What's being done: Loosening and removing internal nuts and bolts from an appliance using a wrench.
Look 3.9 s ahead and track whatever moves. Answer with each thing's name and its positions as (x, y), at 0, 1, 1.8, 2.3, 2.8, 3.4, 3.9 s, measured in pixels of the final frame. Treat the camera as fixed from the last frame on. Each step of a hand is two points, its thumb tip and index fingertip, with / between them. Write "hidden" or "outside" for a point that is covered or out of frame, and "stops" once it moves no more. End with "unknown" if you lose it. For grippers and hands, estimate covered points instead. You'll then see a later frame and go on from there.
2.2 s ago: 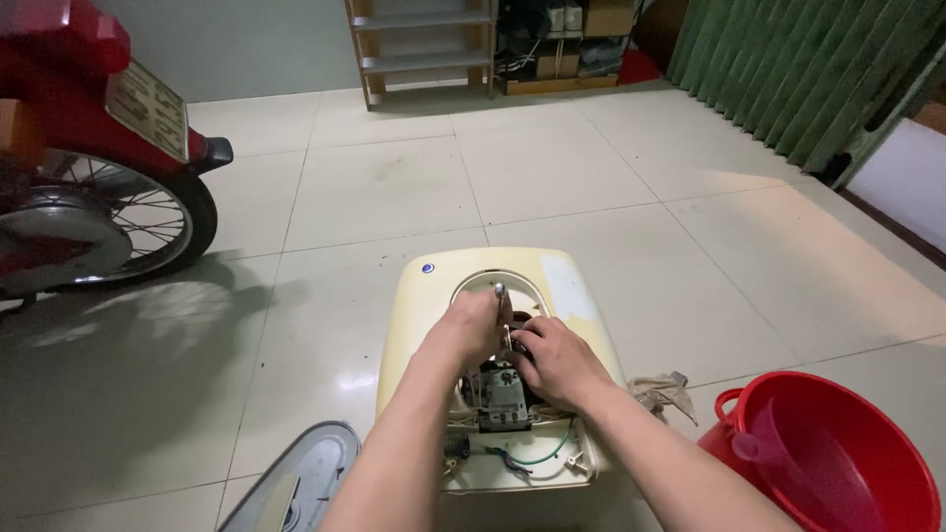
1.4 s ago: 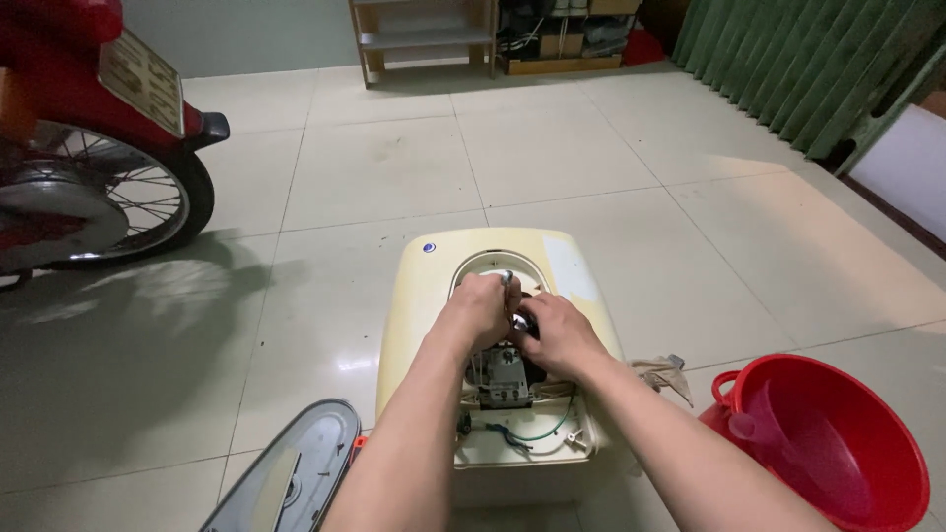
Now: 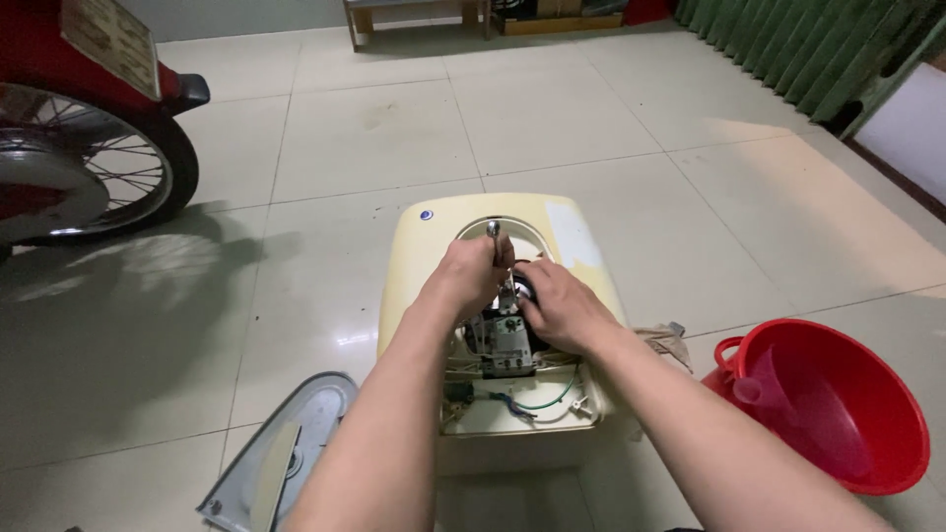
left hand: (506, 274)/(506, 274) (512, 273)/(500, 256) (500, 280)/(502, 258) (503, 274)/(502, 257) (503, 278)/(501, 262) (490, 282)/(492, 269) (504, 279)/(500, 259)

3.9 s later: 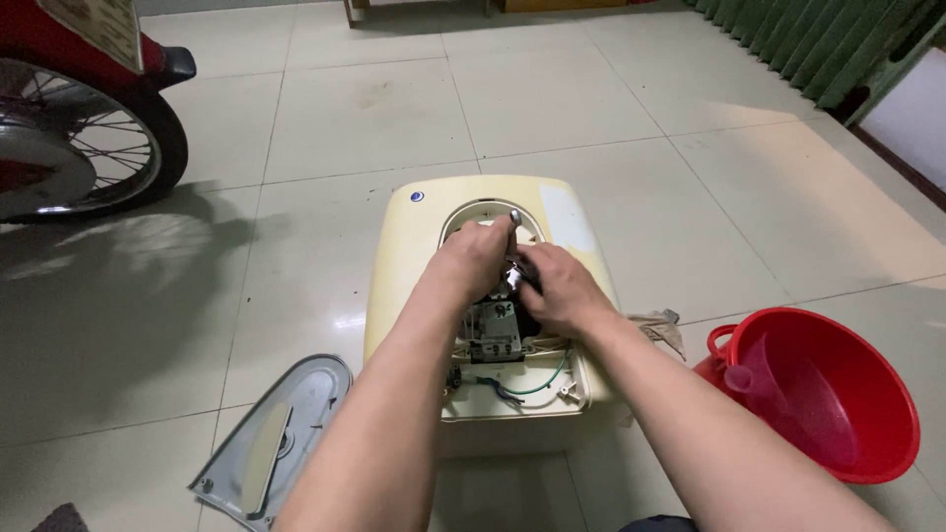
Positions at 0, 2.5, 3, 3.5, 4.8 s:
metal socket wrench: (513, 239) (490, 211) (499, 212) stops
left hand: (504, 263)/(501, 243) (479, 244)/(482, 232) (491, 246)/(492, 233) (490, 241)/(489, 225) (503, 232)/(502, 220)

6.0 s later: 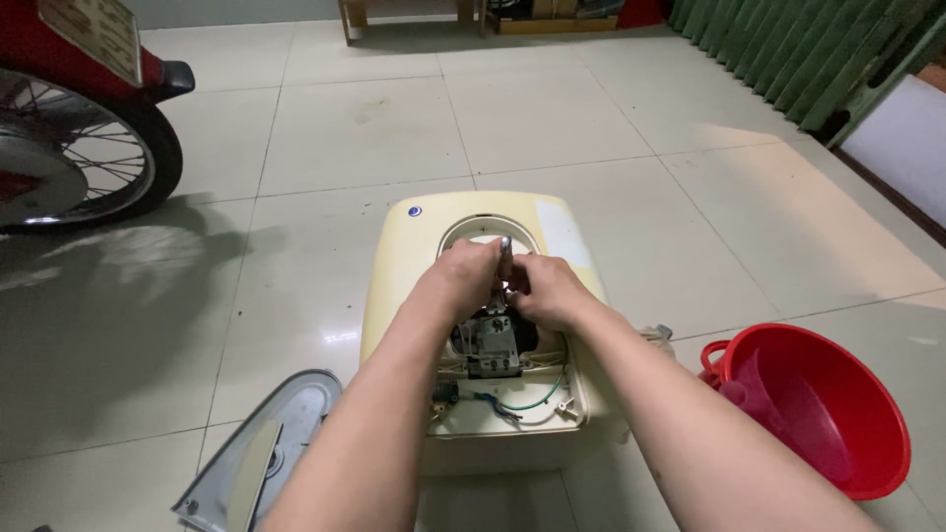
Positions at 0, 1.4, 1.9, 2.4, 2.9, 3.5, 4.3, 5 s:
metal socket wrench: (504, 263) (483, 234) (491, 250) (495, 255) (492, 242) (500, 254) (486, 239) (490, 255)
left hand: (488, 278)/(506, 263) (479, 264)/(482, 252) (489, 274)/(495, 261) (485, 276)/(494, 266) (490, 265)/(491, 250) (490, 282)/(497, 272) (491, 265)/(484, 249) (488, 281)/(487, 269)

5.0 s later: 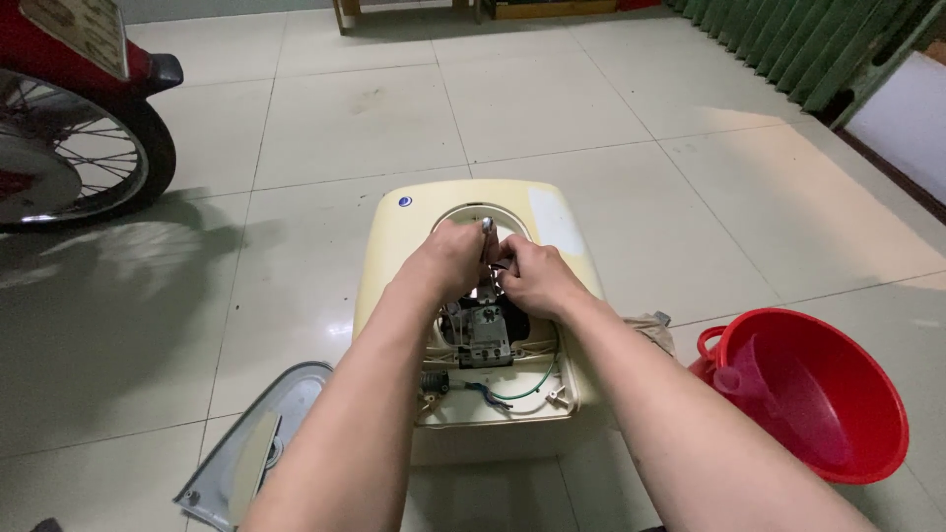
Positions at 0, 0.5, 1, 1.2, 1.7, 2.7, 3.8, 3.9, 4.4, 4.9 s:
metal socket wrench: (486, 244) (482, 235) (480, 250) (487, 243) (476, 232) (458, 231) (475, 241) (481, 245) (487, 231) (483, 246)
left hand: (484, 270)/(483, 258) (485, 266)/(474, 250) (483, 270)/(477, 258) (486, 271)/(482, 255) (487, 263)/(479, 249) (466, 247)/(462, 236) (482, 261)/(477, 251) (486, 262)/(479, 250) (492, 257)/(484, 243) (488, 266)/(483, 255)

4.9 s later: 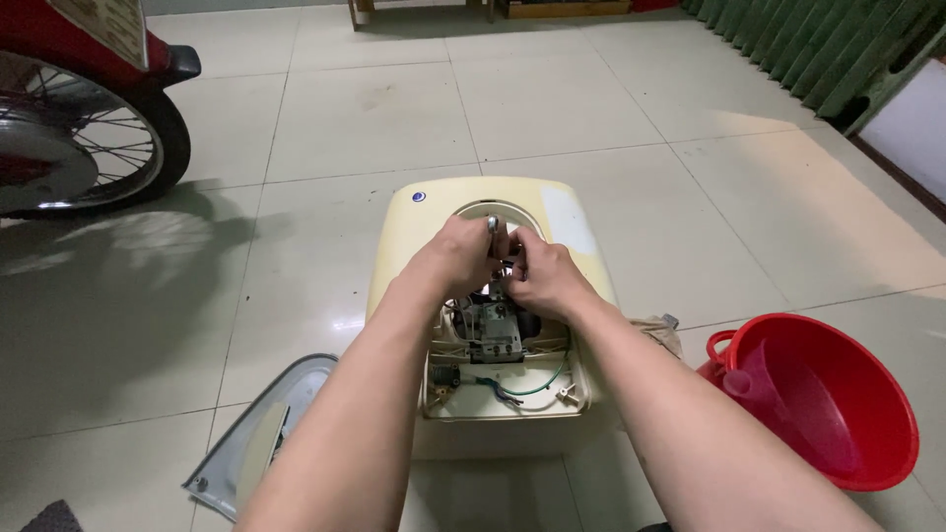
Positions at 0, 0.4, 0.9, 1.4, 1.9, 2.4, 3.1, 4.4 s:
metal socket wrench: (494, 242) (499, 238) (483, 244) (504, 234) (489, 229) (474, 228) (479, 231) (506, 234)
left hand: (498, 262)/(493, 252) (497, 263)/(491, 244) (494, 263)/(493, 251) (497, 260)/(495, 246) (493, 251)/(484, 239) (475, 243)/(471, 236) (482, 247)/(478, 234) (505, 253)/(501, 237)

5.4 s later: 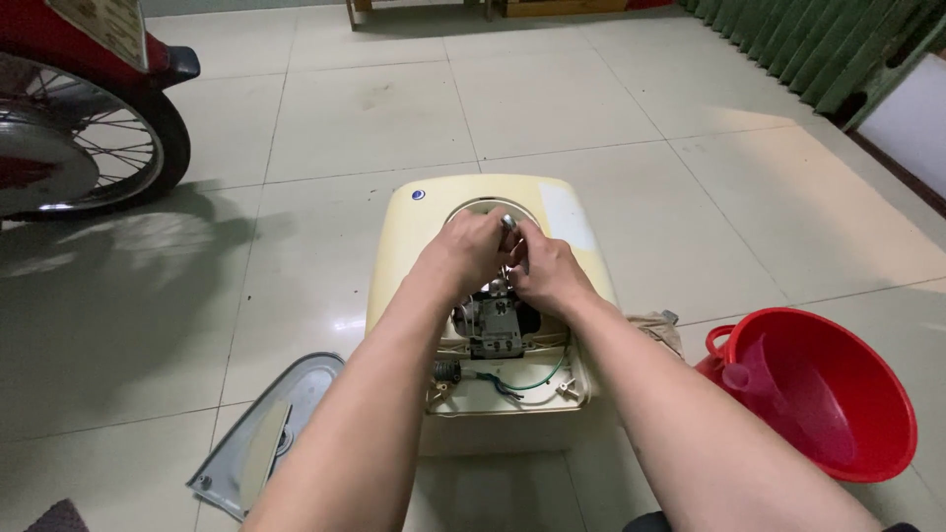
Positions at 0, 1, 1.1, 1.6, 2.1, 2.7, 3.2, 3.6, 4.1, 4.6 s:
metal socket wrench: (507, 238) (507, 231) (499, 214) (483, 221) (485, 224) (498, 241) (489, 218) (481, 221) (483, 230) (498, 240)
left hand: (503, 257)/(499, 238) (509, 249)/(500, 232) (502, 237)/(495, 222) (480, 233)/(477, 225) (478, 239)/(480, 232) (497, 258)/(501, 247) (498, 241)/(489, 227) (483, 240)/(477, 224) (488, 254)/(484, 237) (492, 260)/(500, 240)
right hand: (526, 274)/(519, 249) (522, 274)/(515, 249) (512, 275)/(511, 248) (504, 274)/(501, 241) (506, 280)/(500, 237) (511, 275)/(512, 237) (495, 278)/(505, 243) (499, 277)/(500, 245) (500, 279)/(507, 240) (523, 258)/(521, 236)

